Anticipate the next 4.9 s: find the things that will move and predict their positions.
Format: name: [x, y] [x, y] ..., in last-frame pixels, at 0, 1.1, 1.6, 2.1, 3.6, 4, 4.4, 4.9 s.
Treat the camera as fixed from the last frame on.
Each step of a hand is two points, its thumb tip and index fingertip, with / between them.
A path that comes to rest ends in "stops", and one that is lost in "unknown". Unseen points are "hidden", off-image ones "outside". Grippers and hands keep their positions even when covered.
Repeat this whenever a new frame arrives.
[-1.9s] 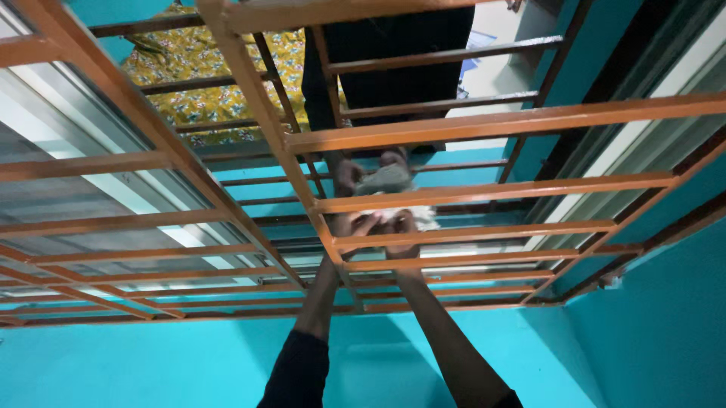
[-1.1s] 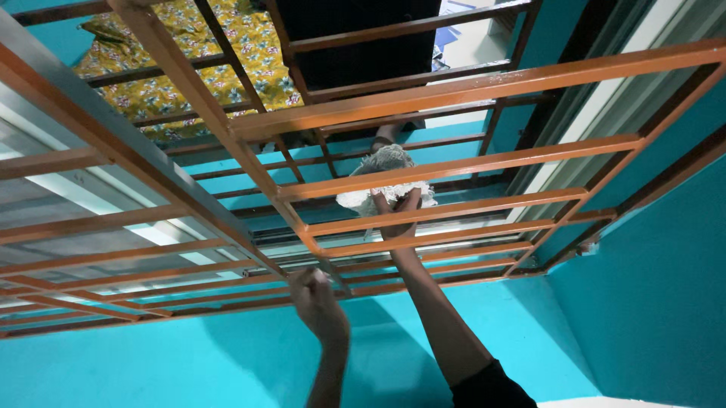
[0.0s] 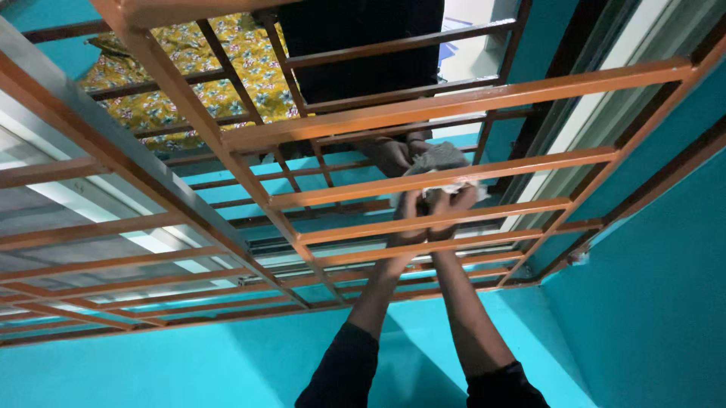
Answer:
off-white knitted cloth: [445, 187] [488, 195] [477, 196] [359, 217] [425, 196] [388, 202] [445, 192] [422, 195]
left hand: [437, 210]/[422, 184] [468, 201]/[468, 193] [466, 210]/[466, 207] [359, 231]/[351, 224] [421, 237]/[413, 207] [382, 239]/[376, 219] [439, 222]/[432, 201] [416, 230]/[405, 203]
right hand: [446, 182]/[458, 181] [495, 184]/[490, 186] [483, 185]/[482, 185] [350, 215]/[352, 209] [426, 195]/[449, 188] [379, 209]/[399, 193] [444, 196]/[459, 193] [421, 197]/[444, 191]

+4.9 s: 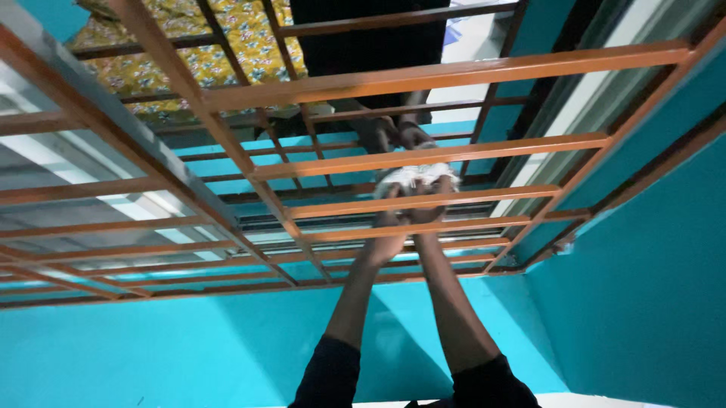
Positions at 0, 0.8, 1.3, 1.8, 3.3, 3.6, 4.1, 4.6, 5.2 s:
off-white knitted cloth: [415, 179] [485, 175] [374, 181] [425, 215] [268, 307] [283, 294] [276, 247] [284, 204] [246, 214]
left hand: [407, 214]/[398, 186] [469, 212]/[472, 180] [377, 220]/[367, 198] [397, 253]/[396, 245] [227, 308]/[241, 299] [234, 299]/[250, 298] [222, 280]/[239, 277] [259, 244]/[266, 243] [230, 237]/[249, 230]
right hand: [414, 181]/[437, 177] [475, 185]/[489, 178] [366, 186]/[382, 171] [410, 229]/[419, 220] [296, 314]/[301, 291] [290, 301]/[297, 282] [261, 260]/[270, 245] [286, 214]/[293, 215] [252, 205]/[254, 202]

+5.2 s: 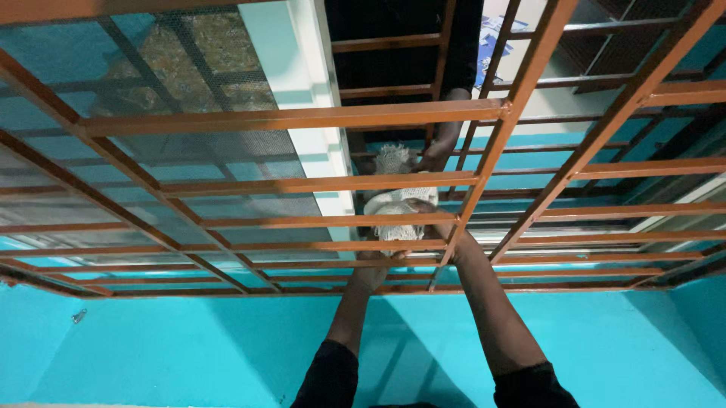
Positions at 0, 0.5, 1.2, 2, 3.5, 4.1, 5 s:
off-white knitted cloth: [397, 215] [389, 216] [399, 221] [385, 183] [365, 185] [370, 210] [440, 207]
left hand: [375, 238]/[389, 232] [368, 230]/[378, 221] [368, 234]/[375, 225] [378, 214]/[383, 204] [364, 223]/[368, 207] [374, 244]/[376, 233] [396, 265]/[391, 260]
right hand: [419, 207]/[410, 203] [410, 216]/[400, 206] [419, 210]/[415, 216] [404, 167]/[403, 162] [379, 174]/[385, 174] [391, 199]/[393, 196] [457, 220]/[449, 216]

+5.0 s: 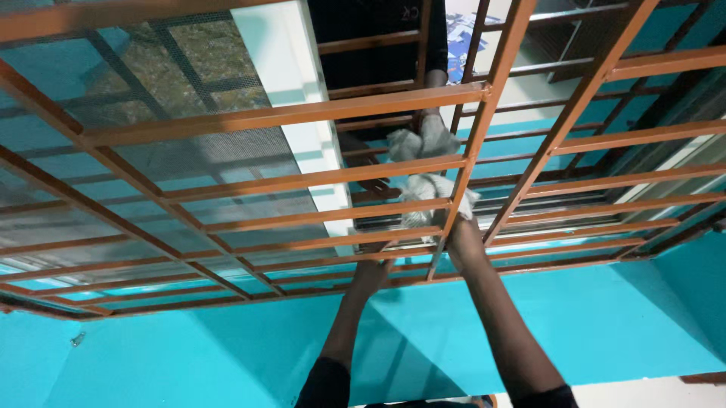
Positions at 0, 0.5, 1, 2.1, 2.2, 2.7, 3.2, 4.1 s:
off-white knitted cloth: [433, 198] [497, 128] [486, 75] outside outside outside outside outside
left hand: [395, 258]/[390, 254] [359, 257]/[370, 237] [386, 183]/[386, 127] [424, 84]/[423, 9] [417, 88]/[417, 20] outside [427, 21]/outside outside
right hand: [450, 209]/[443, 206] [496, 152]/[492, 138] [441, 134]/[449, 117] [432, 3]/outside [418, 27]/[423, 0] outside outside outside

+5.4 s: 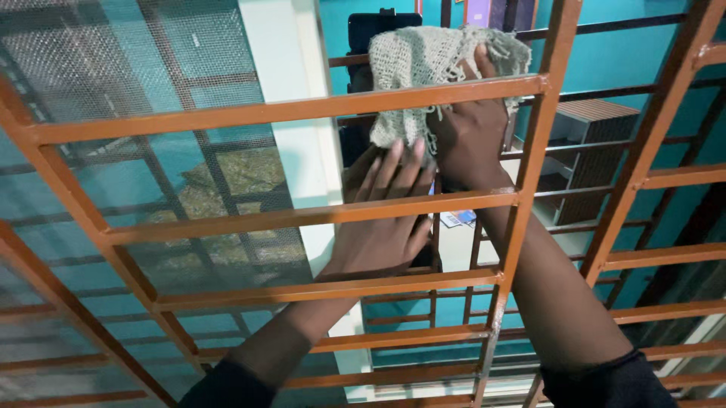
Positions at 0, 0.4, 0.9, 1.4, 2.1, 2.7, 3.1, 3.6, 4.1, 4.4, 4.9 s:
off-white knitted cloth: [437, 74] [433, 82] [438, 84] [500, 27] [528, 65] [508, 87] [396, 70] [438, 264] [504, 381] outside outside
left hand: [431, 224]/[428, 170] [365, 373]/[363, 340] [442, 206]/[408, 117] [511, 139]/[488, 33] [529, 149]/[500, 61] [502, 171]/[500, 87] [438, 170]/[374, 105] [428, 259]/[400, 256] outside outside outside
right hand: [432, 112]/[427, 88] [432, 120]/[424, 100] [430, 124]/[434, 94] [457, 112]/[461, 77] [451, 106]/[469, 57] [449, 123]/[454, 89] [384, 126]/[382, 97] [433, 292]/[432, 276] [494, 364]/[489, 356] outside outside

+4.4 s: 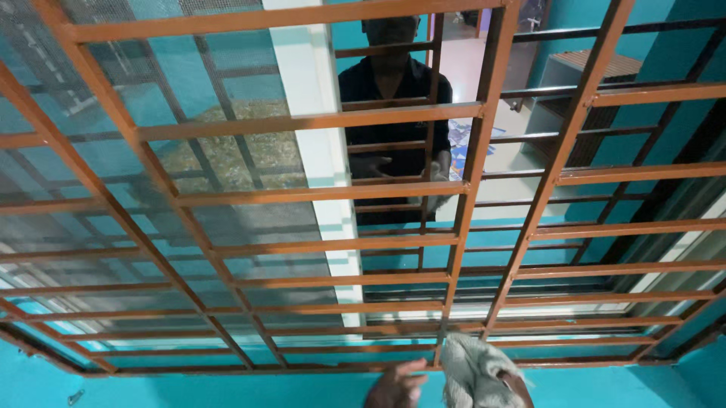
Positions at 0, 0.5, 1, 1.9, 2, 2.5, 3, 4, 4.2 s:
off-white knitted cloth: [479, 372] [513, 397] [533, 381] [490, 205] [494, 199] [517, 176] [470, 120] [505, 63] [490, 63]
left hand: [418, 381]/[421, 367] [505, 398]/[502, 391] [522, 382]/[499, 349] [503, 224]/[490, 211] [506, 210]/[496, 198] [497, 178]/[488, 164] [469, 135]/[451, 138] [546, 109]/[502, 81] [530, 114]/[482, 90]
right hand: [478, 356]/[471, 343] [535, 377]/[521, 367] [549, 346]/[531, 337] [609, 304]/[595, 316] [615, 309]/[599, 321] [681, 271]/[659, 268] outside [526, 129]/[503, 80] [513, 107]/[497, 57]

